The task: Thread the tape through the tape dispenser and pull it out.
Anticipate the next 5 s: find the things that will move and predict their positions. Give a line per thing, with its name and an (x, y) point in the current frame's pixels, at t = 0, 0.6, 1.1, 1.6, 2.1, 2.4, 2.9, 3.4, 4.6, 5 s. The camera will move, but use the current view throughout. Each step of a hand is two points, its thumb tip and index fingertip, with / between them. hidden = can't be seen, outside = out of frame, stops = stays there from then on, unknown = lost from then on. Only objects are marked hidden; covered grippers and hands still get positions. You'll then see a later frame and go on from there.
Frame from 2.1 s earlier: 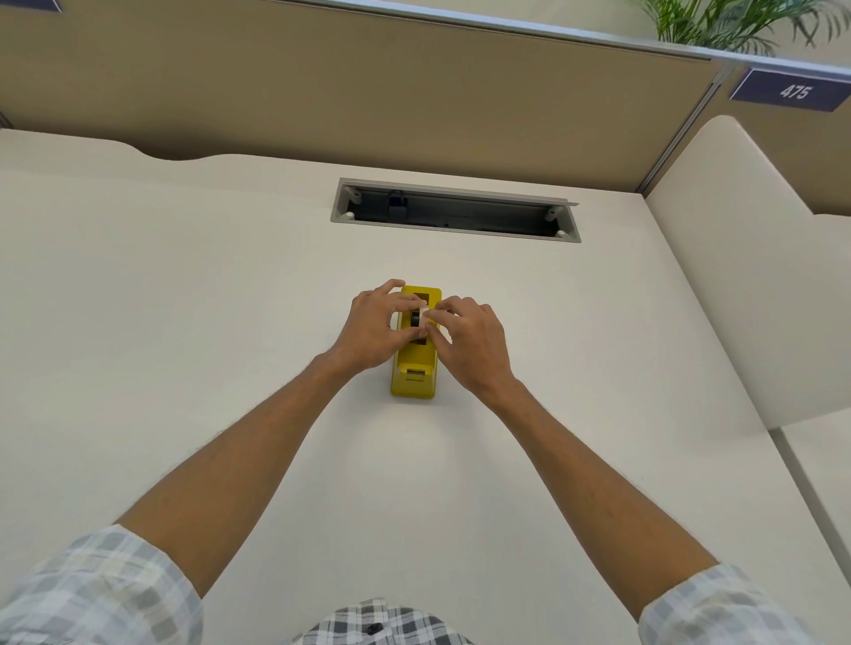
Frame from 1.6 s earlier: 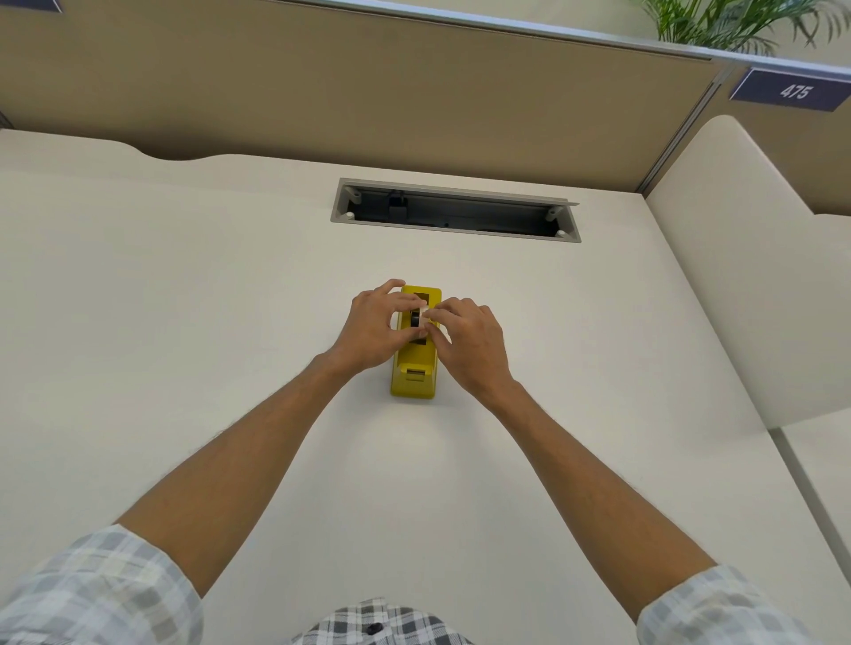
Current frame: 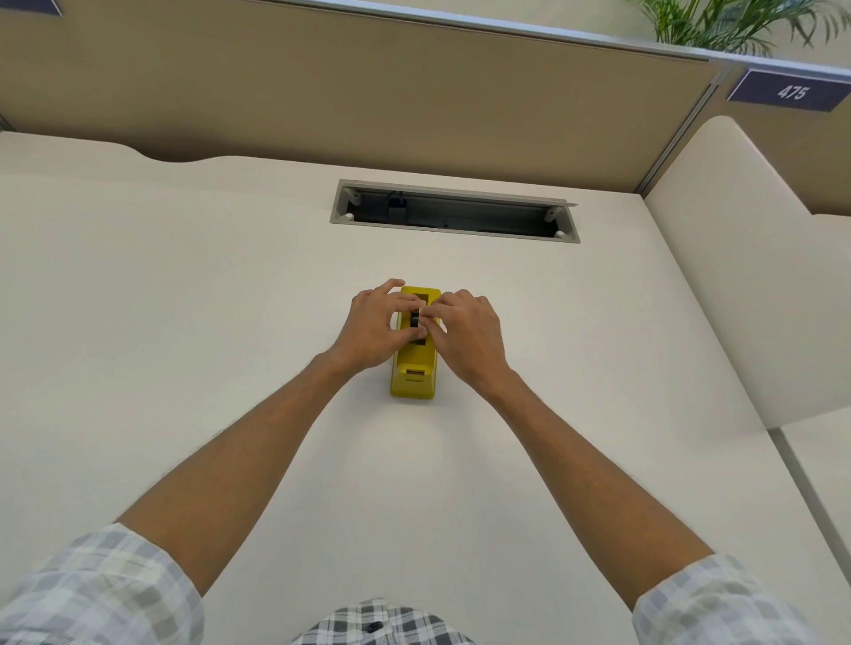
tape roll on black hub: (420, 318) (420, 318) (422, 320) (419, 319) (422, 310) (420, 309) (426, 329) (428, 335) (421, 309) (421, 310)
left hand: (426, 324)/(426, 301) (426, 323)/(425, 302) (425, 328)/(423, 300) (415, 329)/(408, 276) (412, 334)/(405, 286) (422, 323)/(418, 292) (427, 340)/(435, 319) (424, 344)/(429, 325) (405, 340)/(400, 302) (405, 337)/(399, 300)
right hand: (427, 313)/(424, 313) (429, 323)/(431, 323) (426, 336)/(433, 299) (415, 332)/(422, 304) (422, 320)/(425, 292) (414, 316)/(417, 303) (427, 328)/(424, 310) (430, 338)/(435, 327) (414, 312)/(421, 318) (411, 310)/(422, 309)

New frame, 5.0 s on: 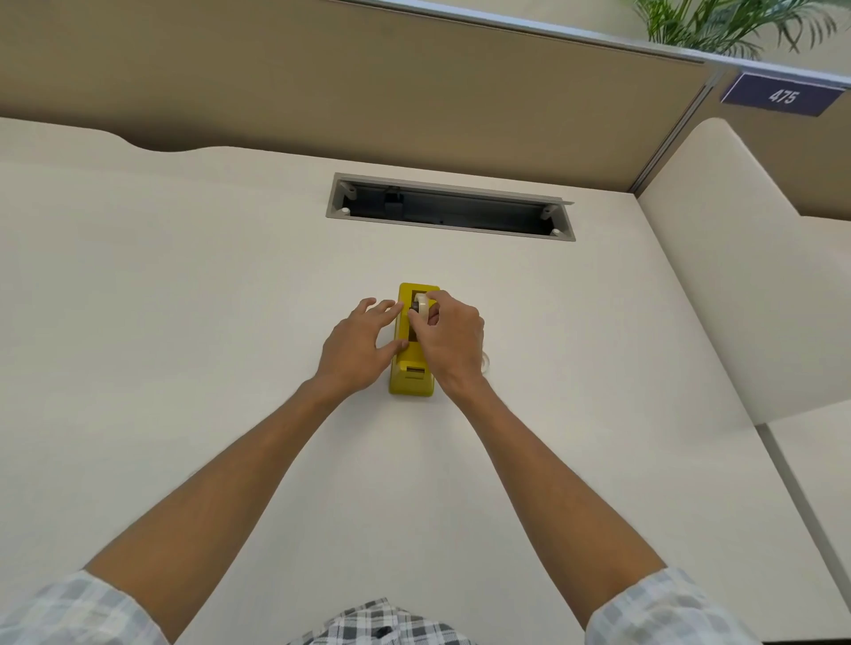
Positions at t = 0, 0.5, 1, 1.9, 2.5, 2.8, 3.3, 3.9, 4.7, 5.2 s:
left hand: (404, 334)/(398, 297) (405, 334)/(398, 296) (406, 333)/(399, 298) (421, 326)/(418, 297) (420, 321)/(417, 293) (419, 319)/(417, 293) (418, 321)/(417, 294) (413, 334)/(413, 290) (408, 340)/(416, 295) (409, 338)/(412, 288)
right hand: (412, 307)/(422, 307) (413, 304)/(426, 300) (410, 317)/(421, 312) (432, 344)/(426, 330) (427, 322)/(431, 318) (429, 322)/(433, 327) (433, 315)/(436, 319) (429, 315)/(429, 315) (428, 340)/(430, 340) (428, 344)/(430, 347)

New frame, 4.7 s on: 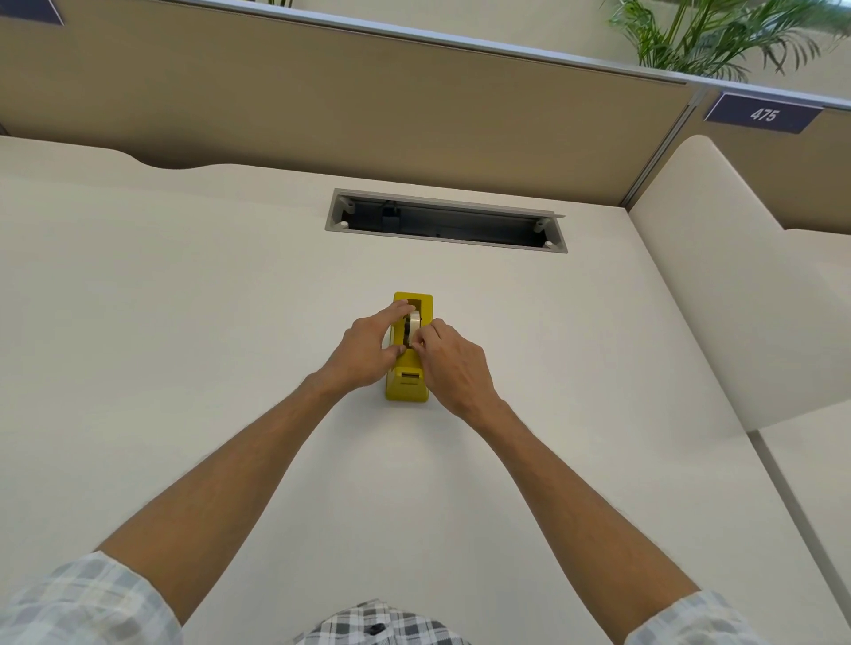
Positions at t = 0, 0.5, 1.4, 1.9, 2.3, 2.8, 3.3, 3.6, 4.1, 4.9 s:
left hand: (403, 346)/(410, 303) (403, 345)/(406, 296) (404, 343)/(404, 297) (403, 343)/(404, 296) (404, 343)/(400, 298) (407, 353)/(403, 349) (414, 378)/(409, 360) (407, 380)/(406, 360) (409, 382)/(405, 362) (415, 386)/(406, 362)
right hand: (422, 347)/(423, 346) (421, 350)/(423, 353) (420, 369)/(423, 374) (422, 382)/(424, 384) (419, 386)/(424, 387) (421, 389)/(422, 389) (418, 388)/(420, 386) (418, 389)/(419, 388) (416, 393)/(419, 392) (417, 384)/(428, 366)

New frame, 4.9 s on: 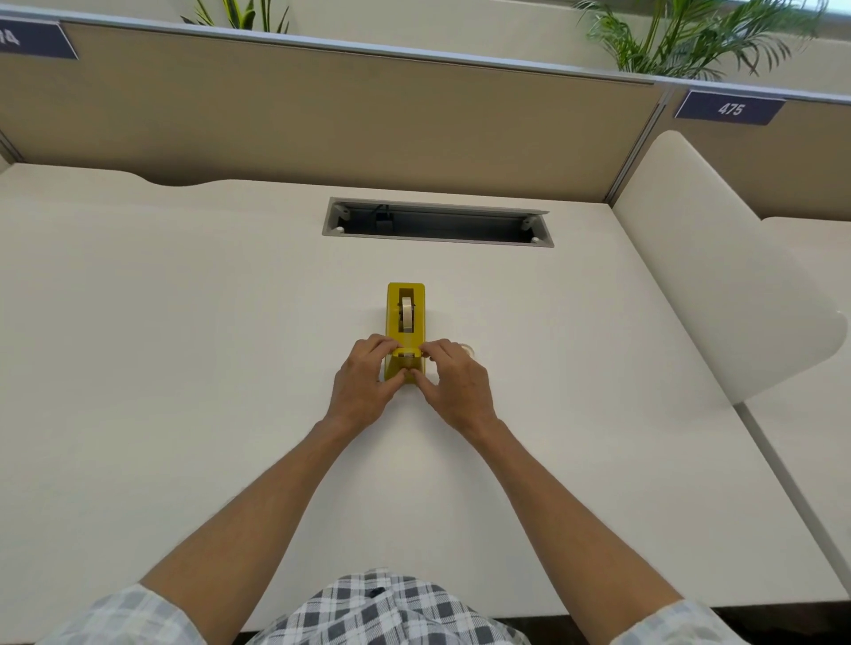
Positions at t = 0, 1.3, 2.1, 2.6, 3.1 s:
right hand: (412, 368)/(421, 350) (411, 360)/(420, 349) (413, 350)/(399, 353) (403, 362)/(409, 347) (411, 361)/(414, 349)

